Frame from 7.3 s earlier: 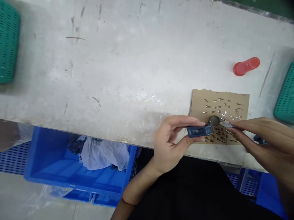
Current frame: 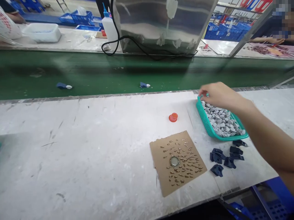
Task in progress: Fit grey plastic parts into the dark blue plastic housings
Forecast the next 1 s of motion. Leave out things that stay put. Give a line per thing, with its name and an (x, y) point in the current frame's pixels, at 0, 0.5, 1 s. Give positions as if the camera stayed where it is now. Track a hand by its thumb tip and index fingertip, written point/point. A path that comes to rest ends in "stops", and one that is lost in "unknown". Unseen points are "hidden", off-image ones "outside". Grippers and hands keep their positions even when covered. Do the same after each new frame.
small grey plastic part: hidden (211, 111) (192, 160)
right hand: (193, 97)/(196, 95) (210, 110)/(212, 109) (198, 161)/(190, 152)

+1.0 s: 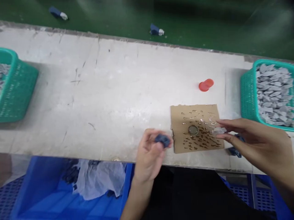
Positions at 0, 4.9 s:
right hand: (223, 133)/(222, 122) (277, 96)/(269, 87)

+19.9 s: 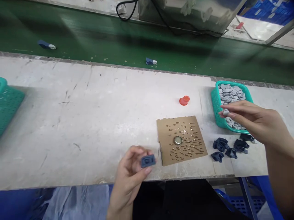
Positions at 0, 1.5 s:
dark blue plastic housing: (148, 161) (154, 155)
small grey plastic part: (226, 112) (188, 141)
left hand: (150, 167)/(141, 155) (160, 163)/(152, 153)
right hand: (229, 116)/(222, 109) (197, 145)/(186, 139)

